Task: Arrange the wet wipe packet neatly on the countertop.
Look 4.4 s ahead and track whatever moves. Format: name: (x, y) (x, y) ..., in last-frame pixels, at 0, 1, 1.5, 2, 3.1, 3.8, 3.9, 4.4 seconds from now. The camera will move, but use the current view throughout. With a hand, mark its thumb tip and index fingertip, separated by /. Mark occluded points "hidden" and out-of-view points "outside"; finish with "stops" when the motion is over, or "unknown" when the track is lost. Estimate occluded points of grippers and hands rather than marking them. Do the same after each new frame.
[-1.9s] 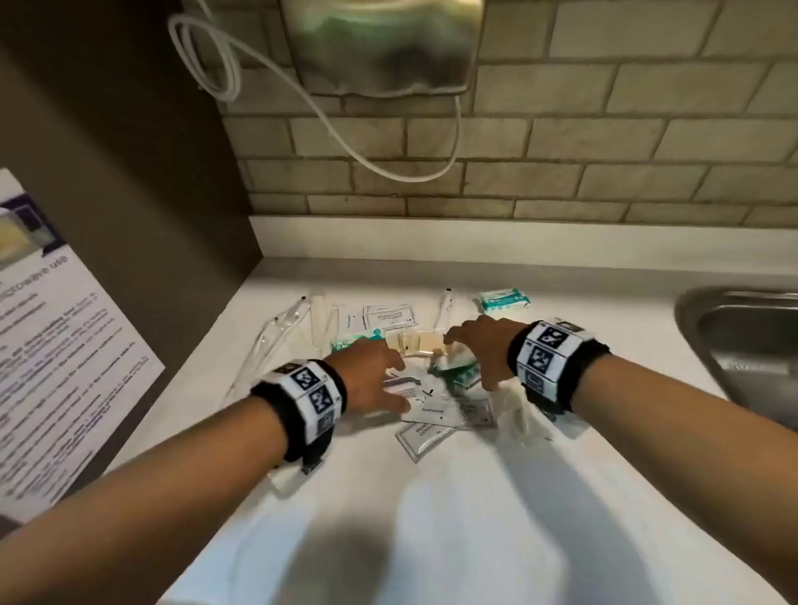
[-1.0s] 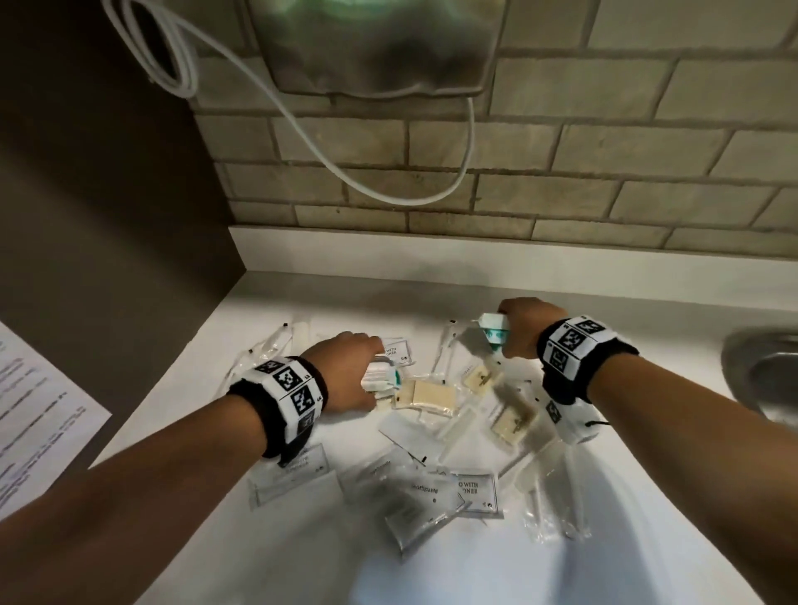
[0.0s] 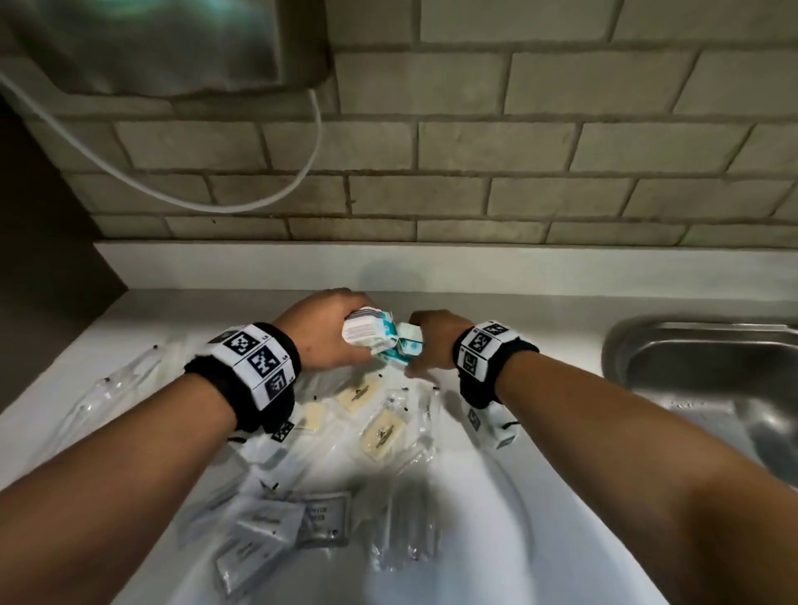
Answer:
teal wet wipe packet: (409, 338) (565, 464) (515, 534) (529, 548) (552, 587) (552, 587) (552, 587) (512, 508)
teal wet wipe packet: (397, 357) (537, 507) (536, 534) (536, 534) (552, 476) (524, 514) (523, 518) (492, 464)
teal wet wipe packet: (385, 334) (497, 417) (488, 418) stops
teal and white wet wipe packet: (365, 328) (511, 385) (494, 365) (507, 412) (512, 403) (505, 403) (502, 401) (509, 382)
left hand: (373, 355)/(381, 319) (530, 424)/(511, 389) (483, 381)/(486, 350) (483, 413)/(503, 396) (495, 446)/(511, 421) (491, 423)/(488, 385) (491, 413)/(479, 379) (501, 395)/(482, 354)
right hand: (404, 377)/(408, 344) (565, 513)/(556, 471) outside/(502, 514) outside/(519, 519) (551, 438)/(545, 460) (532, 507)/(540, 462) (534, 552)/(531, 473) (527, 542)/(497, 464)

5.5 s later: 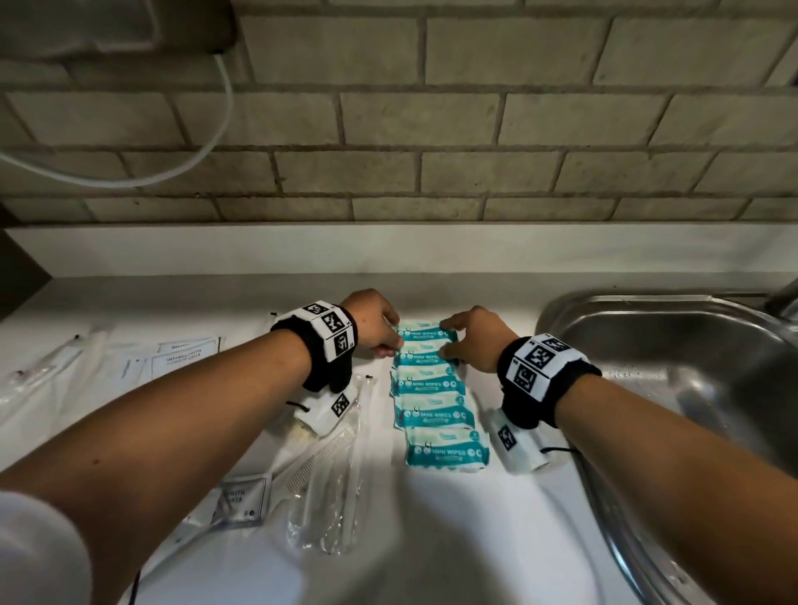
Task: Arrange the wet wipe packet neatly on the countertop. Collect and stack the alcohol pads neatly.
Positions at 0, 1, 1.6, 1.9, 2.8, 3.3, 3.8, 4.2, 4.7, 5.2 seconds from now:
teal wet wipe packet: (446, 449) (446, 449) (446, 449) (445, 452) (418, 451) (416, 448) (418, 444) stops
teal wet wipe packet: (433, 413) (427, 408) (425, 410) (416, 418) (398, 419) stops
white alcohol pad sachets: (185, 358) (185, 358) (185, 358) (185, 358) (185, 358) (185, 358) (185, 358) (195, 355) (176, 357) (76, 403)
white dental floss packets: hidden hidden hidden hidden hidden hidden hidden hidden (160, 468) (185, 445)
left hand: (400, 346)/(394, 326) (405, 387)/(398, 381) (409, 386)/(401, 383) (416, 371)/(411, 359) (414, 396)/(423, 359) (412, 381)/(416, 352) (175, 344)/(187, 323) (192, 375)/(188, 342) (170, 367)/(171, 361) (84, 417)/(85, 381)
right hand: (440, 351)/(444, 324) (440, 414)/(444, 373) (438, 412)/(442, 368) (426, 443)/(427, 403) (435, 462)/(406, 436) (424, 469)/(403, 422) (218, 452)/(213, 412) (173, 541)/(192, 477) (184, 479)/(190, 461) (196, 459)/(201, 422)

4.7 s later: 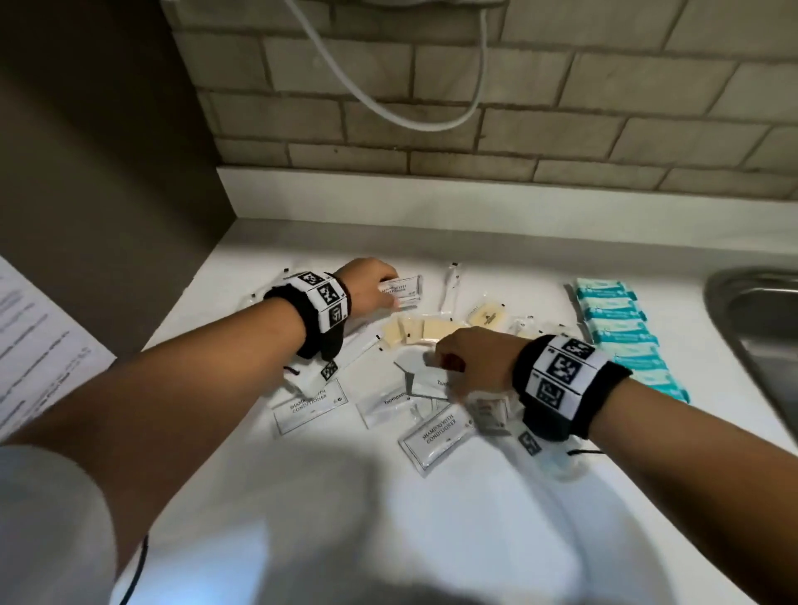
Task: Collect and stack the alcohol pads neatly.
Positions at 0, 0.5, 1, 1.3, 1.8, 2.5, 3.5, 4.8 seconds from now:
white alcohol pad sachets: (401, 292) (382, 316) (357, 319) (356, 322) (311, 311) (237, 345) (232, 344) (223, 371)
white alcohol pad sachet: (438, 437) (438, 437) (438, 437) (443, 437) (383, 383) (306, 442) (307, 432) (300, 454)
white alcohol pad sachet: (311, 407) (311, 407) (311, 407) (311, 407) (311, 407) (276, 434) (271, 409) (276, 474)
white dental floss packets: (428, 379) (443, 363) (406, 375) stops
left hand: (398, 300)/(391, 295) (389, 328)/(381, 300) (350, 319)/(360, 307) (351, 326)/(360, 303) (301, 322)/(308, 288) (226, 355)/(234, 321) (222, 352)/(232, 316) (211, 375)/(220, 338)
right hand: (449, 390)/(446, 377) (457, 375)/(442, 347) (434, 393)/(439, 363) (485, 426)/(465, 399) (415, 380)/(405, 365) (320, 448)/(277, 395) (339, 444)/(301, 389) (333, 449)/(306, 438)

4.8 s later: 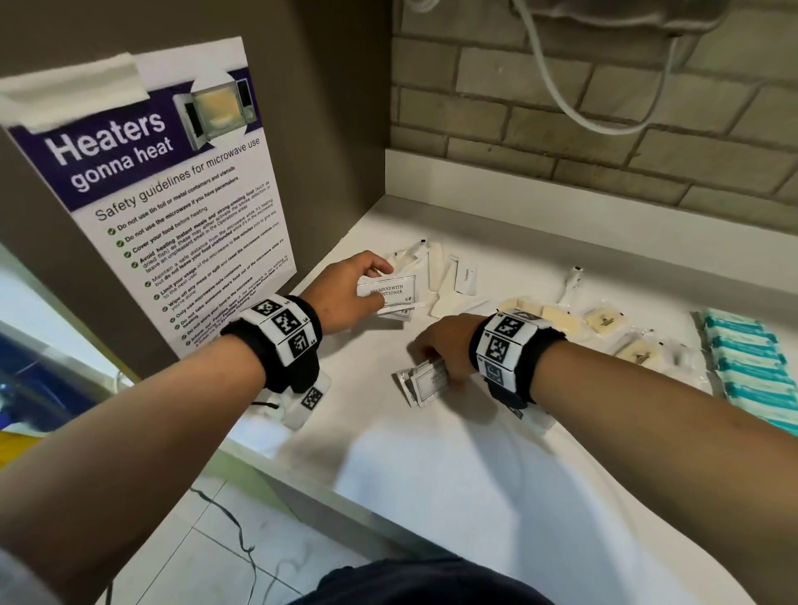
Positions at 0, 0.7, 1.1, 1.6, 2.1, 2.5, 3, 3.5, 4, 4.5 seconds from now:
white alcohol pad sachets: (388, 293) (448, 371) (465, 386) (463, 386) (464, 380) (460, 378) (461, 356) (466, 279) (389, 187) (392, 212)
white alcohol pad sachet: (424, 380) (463, 401) (458, 401) hidden hidden hidden hidden hidden hidden hidden
toothbrush in clear wrapper: hidden (389, 284) (389, 284) (389, 284) (389, 284) (389, 284) (389, 284) (383, 277) (379, 270) (391, 316)
left hand: (378, 294)/(389, 269) (448, 384)/(451, 369) (492, 364)/(484, 379) (443, 396)/(446, 378) (458, 393)/(452, 377) (459, 392)/(464, 370) (455, 356)/(453, 340) (455, 265)/(452, 256) (372, 178)/(370, 169) (378, 203)/(377, 195)
right hand: (453, 383)/(432, 368) (485, 421)/(484, 368) (471, 423)/(478, 370) (460, 414)/(471, 377) (474, 394)/(475, 378) (469, 394)/(470, 376) (484, 363)/(481, 352) (477, 289)/(479, 280) (376, 262)/(393, 241) (384, 299)/(399, 263)

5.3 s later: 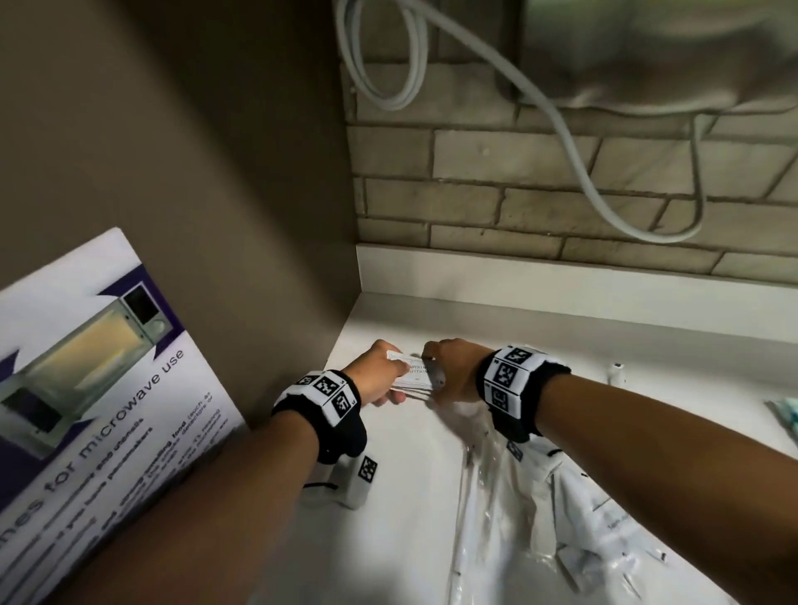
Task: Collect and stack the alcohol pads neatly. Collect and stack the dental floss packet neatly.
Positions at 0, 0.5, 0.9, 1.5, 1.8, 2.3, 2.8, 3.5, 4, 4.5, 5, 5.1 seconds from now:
left hand: (404, 364)/(402, 358) (411, 367)/(401, 345) (386, 388)/(402, 364) (403, 386)/(408, 356) (406, 386)/(410, 353) (401, 389)/(405, 348) (390, 384)/(401, 359) (391, 381)/(405, 362) (399, 391)/(411, 338) (619, 505)/(600, 449) (597, 527)/(584, 477) (598, 514)/(582, 478)
right hand: (430, 405)/(430, 370) (418, 390)/(428, 372) (430, 394)/(432, 371) (430, 386)/(429, 365) (435, 392)/(431, 366) (436, 393)/(425, 337) (431, 389)/(433, 362) (439, 391)/(434, 366) (451, 384)/(437, 334) (660, 535)/(614, 487) (663, 570)/(631, 514) (666, 565)/(635, 516)

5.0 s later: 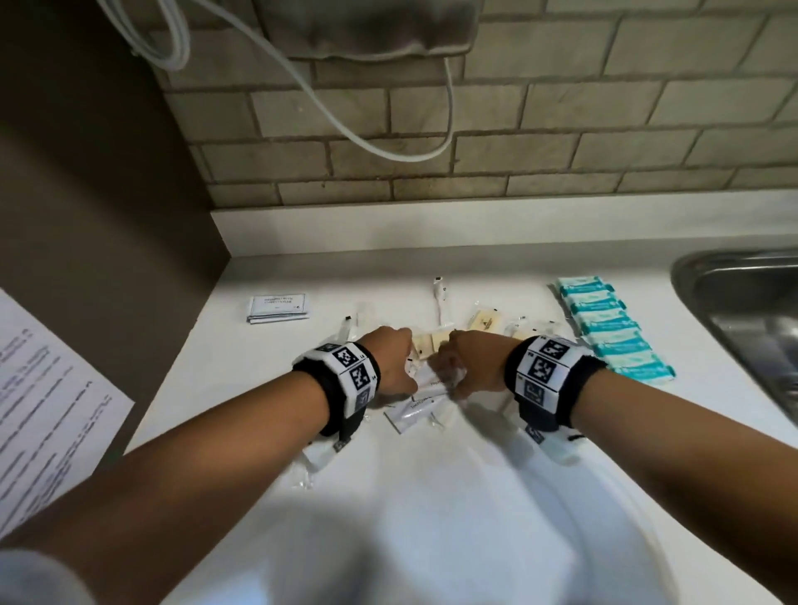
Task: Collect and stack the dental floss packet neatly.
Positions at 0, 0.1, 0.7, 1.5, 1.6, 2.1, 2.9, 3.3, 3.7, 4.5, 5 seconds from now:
white dental floss packets: (426, 380) (427, 379) (416, 353) (373, 324) (372, 330) (367, 330) (356, 341) (317, 355) (303, 338) (305, 330) (249, 336)
white dental floss packet: (415, 410) (415, 410) (415, 410) (415, 410) (415, 410) (411, 405) (410, 425) (324, 345) hidden hidden hidden
white dental floss packet: hidden hidden hidden hidden hidden hidden hidden hidden hidden (389, 338) (259, 330)
left hand: (411, 386)/(405, 356) (410, 376)/(401, 356) (399, 340)/(412, 333) (367, 324)/(371, 306) (366, 329)/(371, 312) (359, 330)/(364, 313) (347, 339)/(357, 306) (306, 341)/(326, 329) (293, 326)/(303, 317) (293, 317)/(305, 308) (232, 317)/(253, 318)
right hand: (452, 400)/(439, 373) (454, 397)/(440, 373) (445, 342)/(425, 329) (442, 385)/(447, 389) (442, 385)/(445, 387) (424, 385)/(402, 393) (429, 413)/(420, 398) (342, 362)/(325, 325) (325, 344)/(325, 305) (398, 310)/(389, 314) (284, 333)/(276, 320)

